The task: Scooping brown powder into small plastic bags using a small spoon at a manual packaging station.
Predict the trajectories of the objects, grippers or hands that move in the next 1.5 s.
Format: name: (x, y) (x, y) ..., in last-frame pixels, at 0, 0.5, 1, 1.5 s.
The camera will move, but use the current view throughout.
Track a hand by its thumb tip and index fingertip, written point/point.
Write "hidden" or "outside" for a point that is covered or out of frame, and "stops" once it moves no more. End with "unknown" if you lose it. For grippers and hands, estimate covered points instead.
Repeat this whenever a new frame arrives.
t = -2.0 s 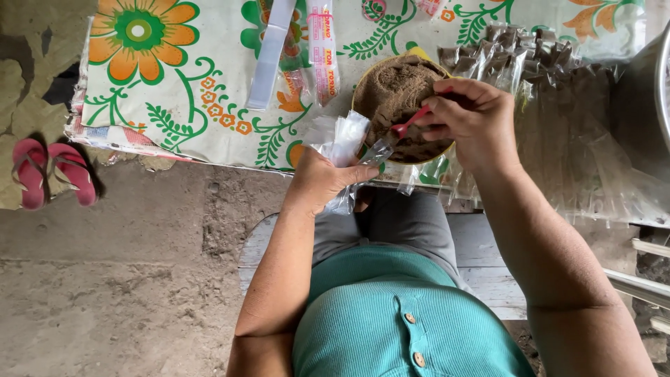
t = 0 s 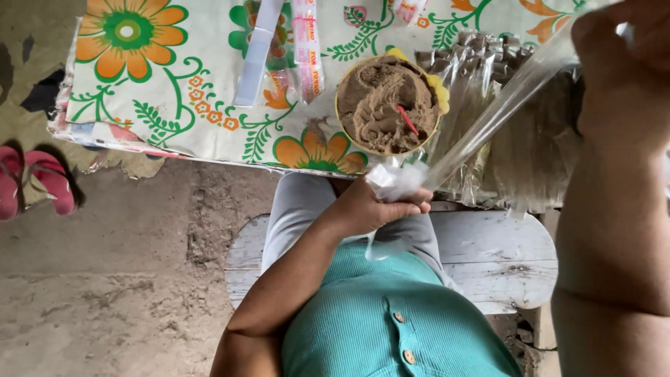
bundle of empty clear plastic bags: (394, 186) (372, 166) (394, 154) (309, 139)
narrow clear plastic bag with brown powder: (502, 103) (483, 93) (479, 109) hidden
left hand: (419, 212)/(428, 196) (404, 176)/(416, 169) (421, 166)/(433, 139) (329, 123)/(354, 147)
right hand: outside/(651, 6) (466, 162)/(466, 160) (501, 193)/(482, 160) (441, 142)/(454, 144)

